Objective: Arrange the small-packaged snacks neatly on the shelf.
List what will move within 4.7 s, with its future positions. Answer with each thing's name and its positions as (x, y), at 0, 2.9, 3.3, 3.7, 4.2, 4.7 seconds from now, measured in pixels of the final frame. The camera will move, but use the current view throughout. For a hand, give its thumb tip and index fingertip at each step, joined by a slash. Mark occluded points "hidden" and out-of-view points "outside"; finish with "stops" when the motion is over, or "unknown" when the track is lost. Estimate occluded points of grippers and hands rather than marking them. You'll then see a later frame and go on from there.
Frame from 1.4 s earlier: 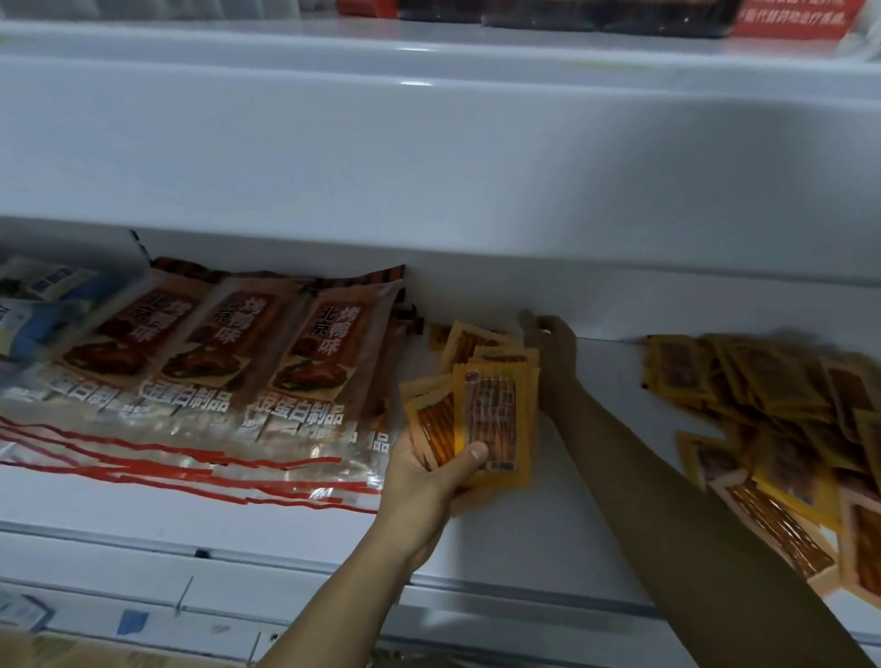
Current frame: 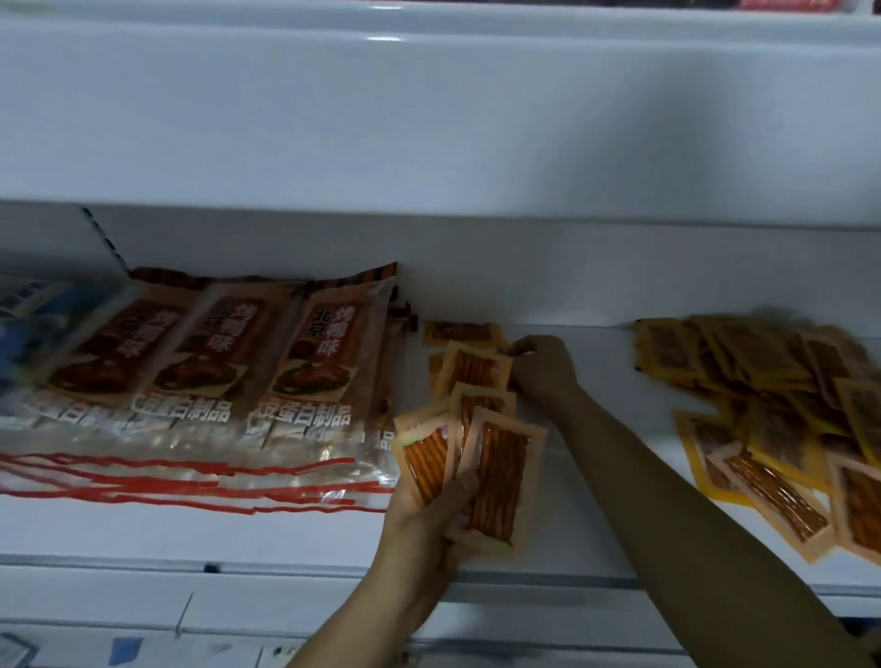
fanned bunch of yellow snack packets: (468, 455) (474, 473) (469, 477) (464, 473) (462, 471) (478, 484)
yellow snack packet: hidden (495, 397) (484, 400) (480, 398) (493, 392) (601, 424)
left hand: (484, 478)/(473, 442) (479, 498)/(494, 473) (472, 498)/(492, 473) (470, 495)/(488, 472) (467, 495)/(483, 471) (476, 508)/(490, 486)

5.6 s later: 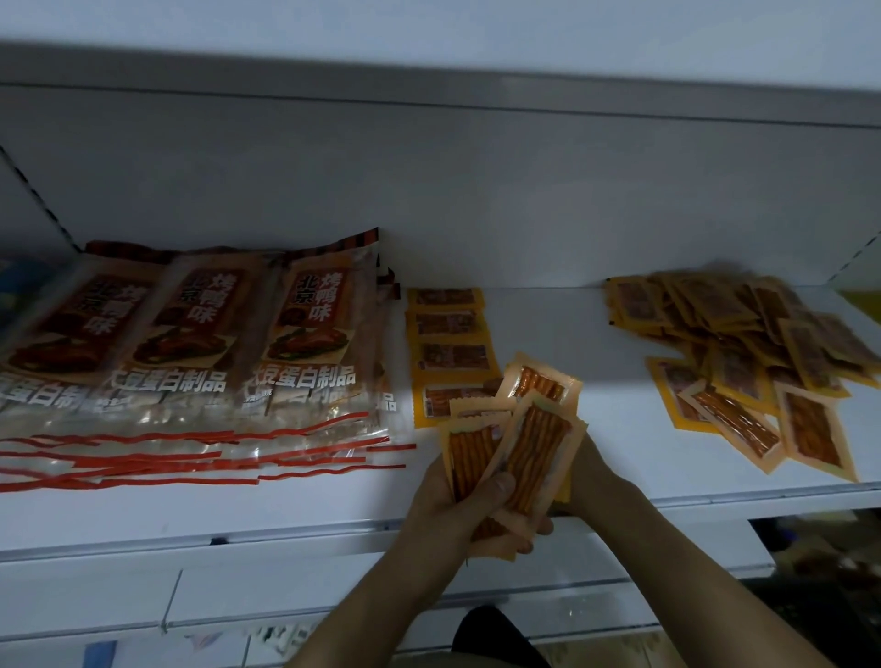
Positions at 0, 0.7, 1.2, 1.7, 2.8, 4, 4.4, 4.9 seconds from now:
fanned bunch of yellow snack packets: (507, 457) (496, 444) (435, 406) (351, 379) (511, 385) (502, 350) (479, 357) (450, 364)
yellow snack packet: (540, 387) (546, 373) (536, 408) (467, 454) hidden (499, 453) stops
yellow snack packet: hidden hidden hidden (378, 354) (526, 399) (525, 301) stops
yellow snack packet: hidden hidden hidden hidden hidden (520, 360) (563, 368) (543, 346)
left hand: (511, 466)/(529, 443) (513, 458)/(523, 443) (444, 419)/(459, 393) (368, 397)/(382, 359) (546, 400)/(534, 389) (529, 368)/(525, 371) (496, 361)/(513, 364) (462, 364)/(466, 358)
right hand: (516, 422)/(521, 447) (555, 360)/(557, 361) (559, 405)/(546, 392) (526, 470)/(485, 454) (573, 392)/(549, 366) (532, 319)/(537, 299) (590, 344)/(584, 334) (591, 377)/(560, 354)

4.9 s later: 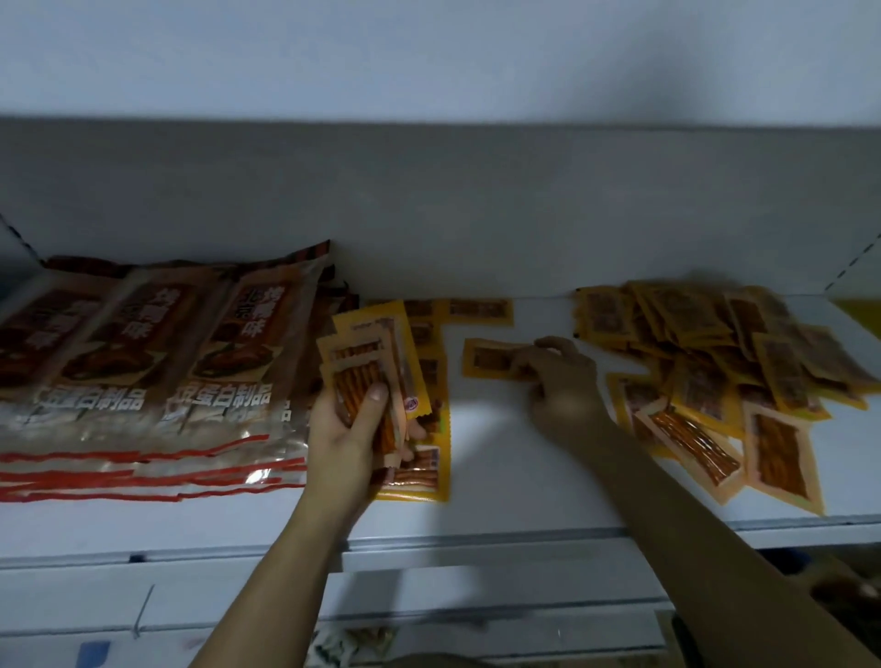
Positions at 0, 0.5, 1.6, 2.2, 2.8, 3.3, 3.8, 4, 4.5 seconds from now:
fanned bunch of yellow snack packets: (372, 383) (388, 385) (380, 420) (413, 421) (410, 410) hidden hidden hidden hidden
yellow snack packet: (497, 359) (482, 340) stops
yellow snack packet: (392, 337) (404, 346) (496, 391) (491, 376) stops
yellow snack packet: hidden hidden hidden (422, 426) (475, 426) (503, 433) (499, 424) stops
yellow snack packet: hidden hidden hidden hidden hidden (390, 428) (417, 442) (481, 463) (509, 487)
left hand: (383, 383)/(392, 376) (393, 389)/(403, 379) (384, 403)/(405, 388) (419, 419)/(429, 399) (434, 420)/(427, 411) (379, 427)/(403, 414) (413, 454)/(436, 434) (447, 482)/(485, 441) (467, 479)/(491, 436)
right hand: (544, 393)/(515, 368) (505, 381)/(478, 338) (524, 371)/(532, 358) (534, 369)/(533, 363) (528, 410)/(524, 410) (540, 392)/(541, 397) (535, 403)/(524, 406) (497, 447)/(484, 454) (536, 472)/(558, 472)

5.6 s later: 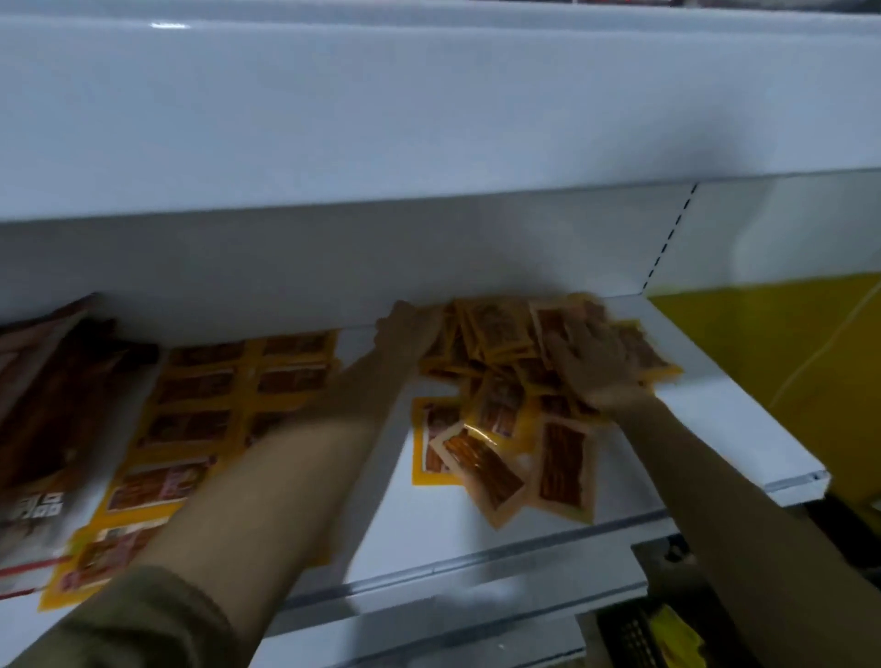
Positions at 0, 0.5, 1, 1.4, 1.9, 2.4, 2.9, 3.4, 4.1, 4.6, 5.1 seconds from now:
heap of yellow snack packets: (516, 365) (536, 364) (541, 369) (543, 371) (551, 399) (558, 399) (554, 400) (545, 382) (554, 380) (536, 369) (536, 369)
loose bunch of yellow snack packets: hidden hidden hidden (507, 314) (437, 332) (430, 326) (429, 336) (457, 342) (363, 356) (236, 396) (209, 403)
left hand: (442, 300)/(421, 324) (533, 303)/(495, 315) (555, 310)/(505, 306) (535, 323)/(501, 311) (448, 321)/(416, 318) (423, 321)/(417, 318) (434, 335)/(432, 330) (469, 332)/(431, 316) (352, 339)/(346, 337) (227, 385)/(236, 362) (193, 399)/(199, 374)
right hand: (550, 333)/(562, 310) (542, 322)/(539, 300) (570, 324)/(560, 295) (575, 321)/(563, 312) (563, 323)/(550, 322) (562, 323)/(555, 314) (472, 301)/(463, 304) (546, 330)/(553, 337) (494, 319)/(499, 322) (292, 366)/(283, 365) (265, 321)/(273, 324)

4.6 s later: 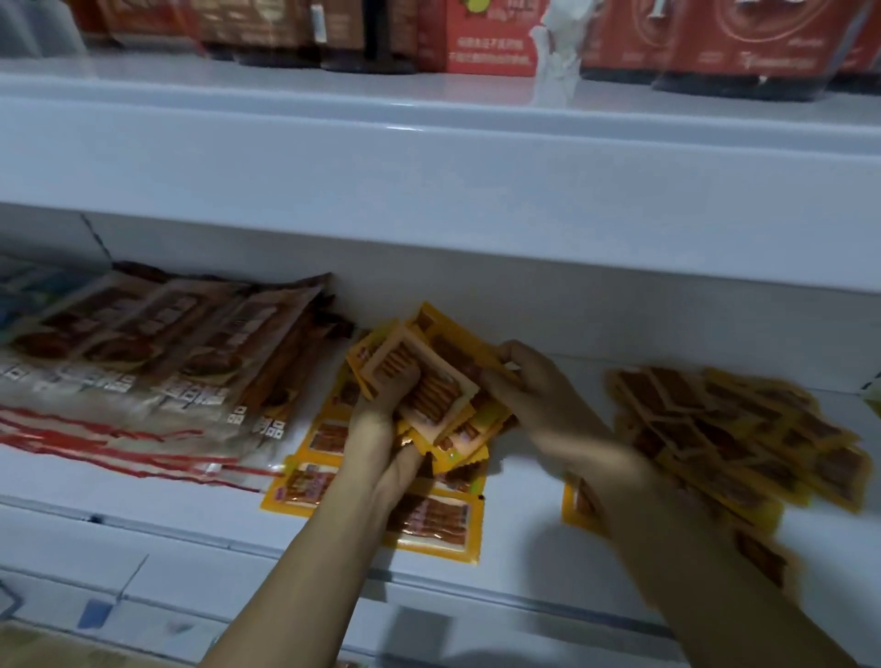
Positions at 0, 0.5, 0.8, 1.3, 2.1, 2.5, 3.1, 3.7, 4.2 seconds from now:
loose bunch of yellow snack packets: (427, 386) (404, 385) (384, 404) (347, 415) (348, 405) (355, 413) (350, 418) (357, 425) (342, 434)
yellow snack packet: hidden (446, 326) (416, 337) (412, 332) (387, 334) (372, 336) stops
yellow snack packet: hidden hidden hidden hidden (367, 350) (466, 333) (451, 349) stops
yellow snack packet: hidden hidden hidden hidden hidden hidden hidden (411, 352) (445, 380)
left hand: (424, 375)/(424, 356) (399, 379)/(395, 358) (387, 393)/(392, 373) (348, 409)/(352, 389) (351, 401)/(354, 379) (356, 401)/(364, 383) (353, 410)/(359, 387) (362, 401)/(364, 378) (345, 410)/(347, 383)
right hand: (480, 373)/(476, 371) (466, 329)/(472, 333) (445, 335)/(447, 339) (411, 327)/(433, 316) (378, 357)/(383, 364) (490, 334)/(494, 326) (469, 339)/(496, 341) (449, 370)/(442, 361) (486, 401)/(475, 382)

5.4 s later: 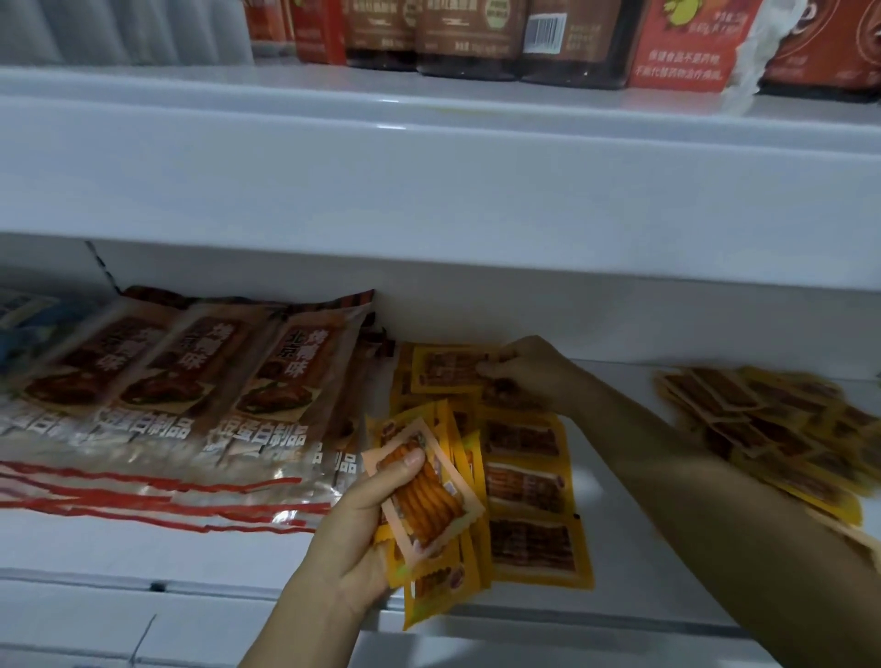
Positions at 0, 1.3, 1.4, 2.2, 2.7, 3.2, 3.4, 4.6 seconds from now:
loose bunch of yellow snack packets: (427, 499) (497, 426) (492, 433) (435, 440) (434, 474) (437, 430) (434, 413) (337, 383)
yellow snack packet: hidden (571, 459) (568, 475) (579, 427) (525, 438) (546, 443) (546, 443) hidden
yellow snack packet: hidden hidden hidden (490, 490) (484, 542) (498, 487) (503, 473) hidden
left hand: (445, 478)/(454, 434) (494, 409)/(513, 408) (497, 423)/(502, 398) (442, 425)/(409, 395) (436, 462)/(411, 428) (443, 417)/(412, 383) (441, 406)/(407, 370) (365, 388)/(322, 342)
right hand: (475, 368)/(481, 376) (550, 456)/(542, 439) (554, 465)/(542, 453) (607, 430)/(606, 425) (549, 428)/(578, 421) (520, 508)/(509, 502) (537, 479)/(544, 464) (451, 390)/(457, 407)

